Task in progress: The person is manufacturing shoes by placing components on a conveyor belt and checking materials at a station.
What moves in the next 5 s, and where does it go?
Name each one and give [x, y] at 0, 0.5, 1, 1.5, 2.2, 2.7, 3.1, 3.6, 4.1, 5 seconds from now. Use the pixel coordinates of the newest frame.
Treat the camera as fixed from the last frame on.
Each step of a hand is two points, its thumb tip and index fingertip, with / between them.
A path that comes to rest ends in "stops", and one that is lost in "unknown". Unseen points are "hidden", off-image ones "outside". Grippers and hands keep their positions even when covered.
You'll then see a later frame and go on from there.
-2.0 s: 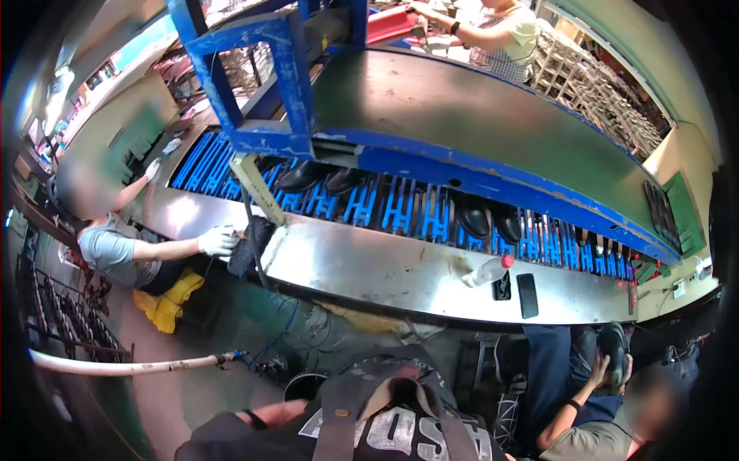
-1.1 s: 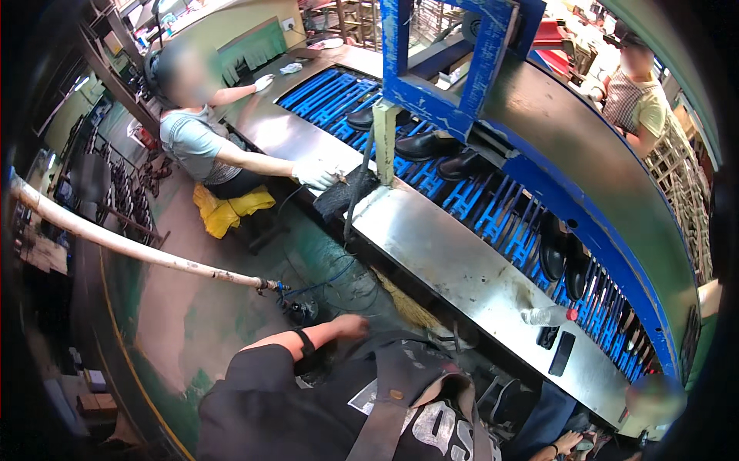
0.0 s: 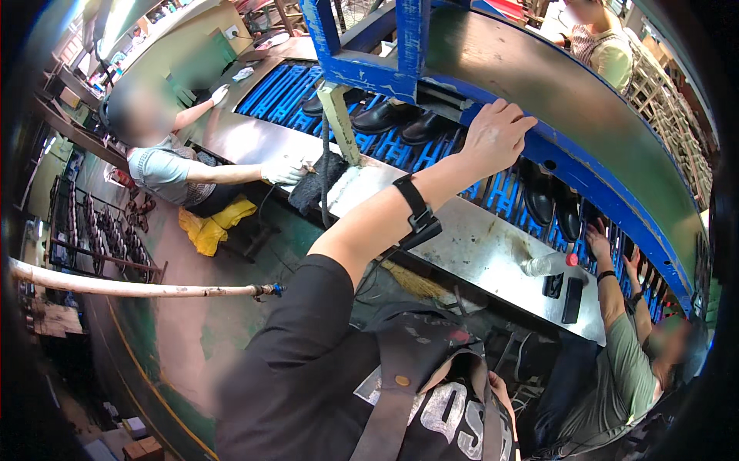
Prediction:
left hand: [520, 135]/[532, 124] [509, 97]/[512, 95] [503, 87]/[496, 86] [498, 80]/[499, 81] [391, 206]/[388, 194] [398, 332]/[400, 326] [408, 245]/[408, 232] [432, 234]/[436, 223] [367, 273]/[357, 255] [522, 107]/[522, 101]
right hand: [478, 377]/[479, 383] [500, 370]/[502, 376] [638, 189]/[640, 178] [623, 163]/[630, 154] [623, 166]/[626, 159] unknown

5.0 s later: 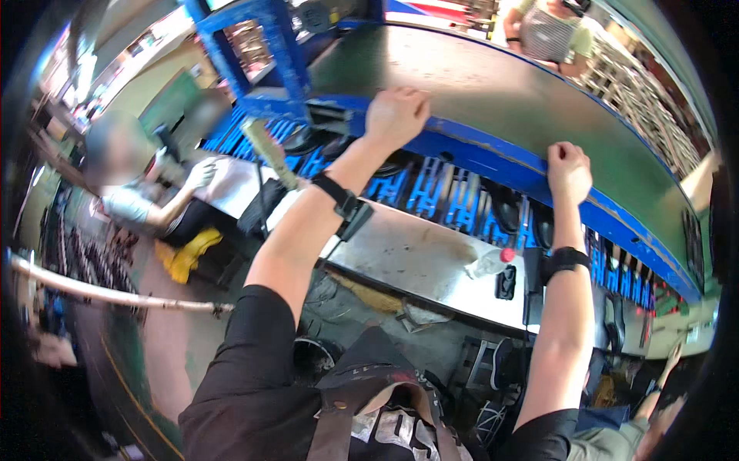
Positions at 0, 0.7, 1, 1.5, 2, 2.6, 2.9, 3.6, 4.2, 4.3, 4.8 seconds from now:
left hand: [425, 104]/[427, 98] [412, 82]/[410, 81] [412, 84]/[411, 81] [418, 83]/[410, 88] [421, 87]/[414, 93] [435, 88]/[428, 94] [427, 87]/[423, 92] stops

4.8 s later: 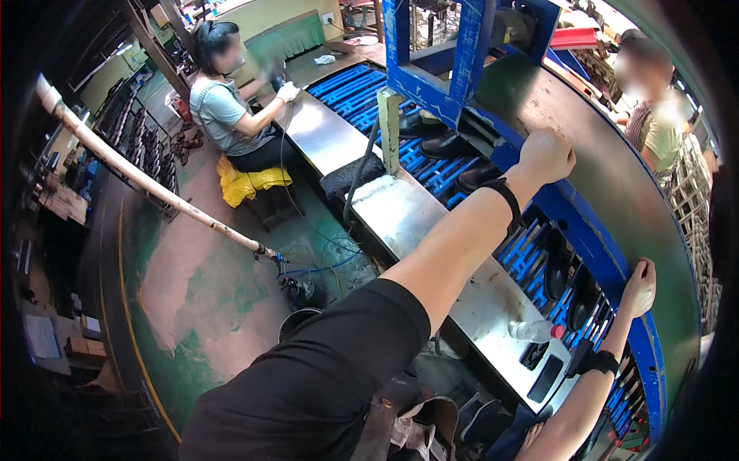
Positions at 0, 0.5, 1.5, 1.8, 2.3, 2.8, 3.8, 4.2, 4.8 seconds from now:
left hand: [569, 152]/[561, 153] [571, 154]/[564, 154] [586, 190]/[584, 184] [592, 209]/[591, 203] [601, 230]/[603, 219] [610, 236]/[613, 220] [606, 216]/[609, 197] [590, 199]/[590, 196] [584, 202]/[583, 197]
right hand: [644, 261]/[642, 261] [647, 263]/[645, 263] [656, 277]/[655, 278] [652, 267]/[648, 270] [654, 289]/[653, 295] [659, 286]/[654, 292] [672, 306]/[670, 311] [668, 293]/[666, 298] [662, 289]/[660, 296]

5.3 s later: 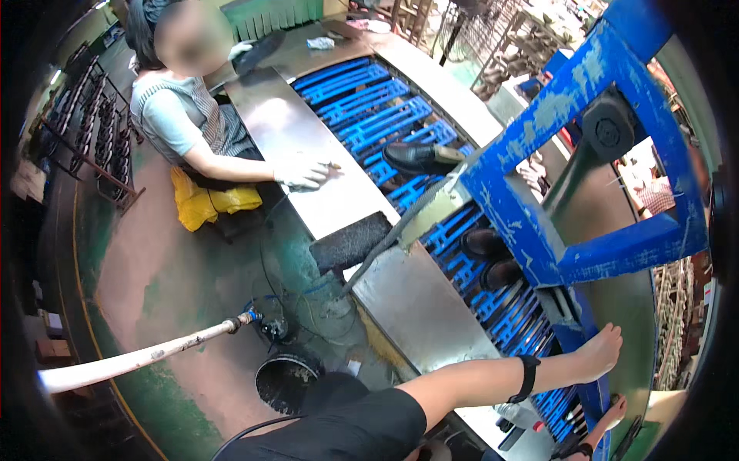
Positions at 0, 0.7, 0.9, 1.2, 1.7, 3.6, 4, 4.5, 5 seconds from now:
left hand: [603, 360]/[605, 350] [607, 359]/[608, 350] [602, 357]/[601, 350] [604, 353]/[604, 344] [602, 351]/[602, 344] [605, 307]/[601, 297] [608, 308]/[600, 296] [605, 298]/[598, 291] [603, 297]/[597, 290]
right hand: [624, 396]/[621, 396] [628, 394]/[624, 394] [624, 394]/[620, 394] [627, 390]/[622, 390] [627, 387]/[623, 386] [618, 375]/[618, 373] stops

